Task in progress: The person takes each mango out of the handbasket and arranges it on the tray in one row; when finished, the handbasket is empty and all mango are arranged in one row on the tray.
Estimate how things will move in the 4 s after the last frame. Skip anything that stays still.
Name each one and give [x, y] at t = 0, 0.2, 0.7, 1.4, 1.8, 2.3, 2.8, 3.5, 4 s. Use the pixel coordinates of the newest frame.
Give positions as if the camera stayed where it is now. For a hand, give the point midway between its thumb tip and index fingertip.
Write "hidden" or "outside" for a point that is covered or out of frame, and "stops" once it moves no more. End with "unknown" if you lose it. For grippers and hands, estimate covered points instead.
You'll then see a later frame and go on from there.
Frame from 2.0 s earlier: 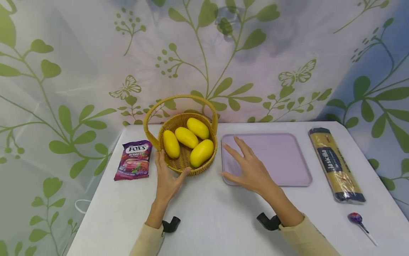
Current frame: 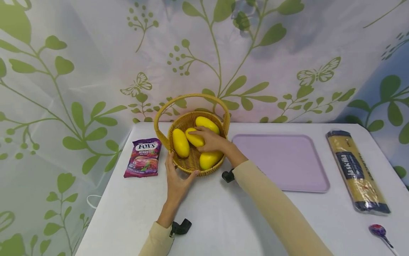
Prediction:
yellow mango: [195, 137] [195, 138] [195, 138] [196, 136] [201, 133] [215, 134] [234, 143] [245, 149] [245, 150]
right hand: [196, 141] [196, 141] [194, 143] [195, 140] [200, 138] [214, 141] [234, 151] [251, 154] [245, 157]

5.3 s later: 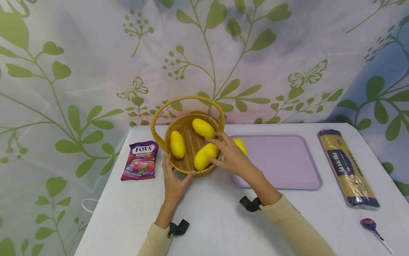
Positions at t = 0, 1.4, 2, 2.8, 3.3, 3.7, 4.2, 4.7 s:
yellow mango: [205, 156] [197, 152] [196, 152] [195, 151] [201, 145] [216, 143] [249, 140] [258, 148]
right hand: [210, 150] [195, 156] unknown

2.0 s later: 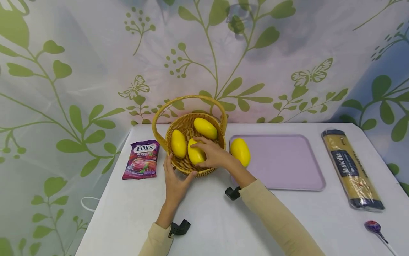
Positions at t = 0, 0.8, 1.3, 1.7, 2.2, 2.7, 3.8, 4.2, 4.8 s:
yellow mango: [197, 151] [196, 150] [203, 145] [218, 143] [252, 140] [260, 148] [261, 152] stops

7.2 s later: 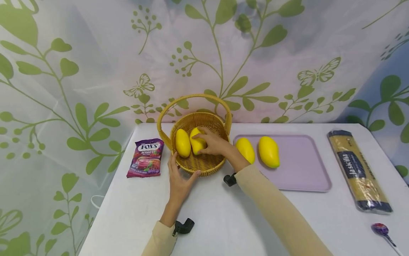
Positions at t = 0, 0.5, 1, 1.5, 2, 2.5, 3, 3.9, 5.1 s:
yellow mango: [198, 141] [199, 141] [198, 139] [201, 138] [216, 138] [241, 137] [280, 130] [295, 151] [294, 152]
right hand: [198, 146] [198, 146] [199, 145] [202, 144] [219, 147] [245, 149] [285, 140] [298, 155] [296, 157]

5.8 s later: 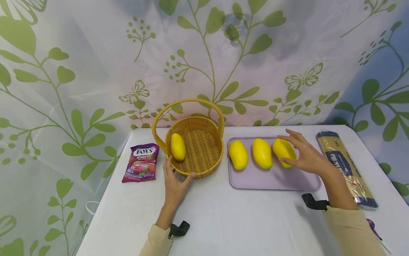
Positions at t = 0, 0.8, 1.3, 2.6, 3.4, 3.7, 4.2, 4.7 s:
yellow mango: [178, 147] [178, 147] [178, 147] [177, 146] [177, 148] [178, 148] [179, 147] [188, 147]
right hand: [283, 150] [231, 155] [211, 161] [179, 148] [177, 155] [178, 155] [179, 154] [188, 155]

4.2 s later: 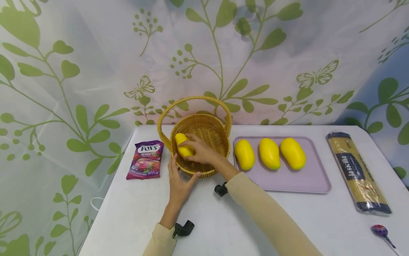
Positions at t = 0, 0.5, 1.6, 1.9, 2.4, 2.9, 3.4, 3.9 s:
yellow mango: [185, 146] [194, 146] [248, 142] [284, 137] [318, 141] [317, 148] [311, 152] [309, 153]
right hand: [184, 153] [194, 155] [249, 153] [284, 146] [317, 148] [315, 154] [309, 157] [307, 157]

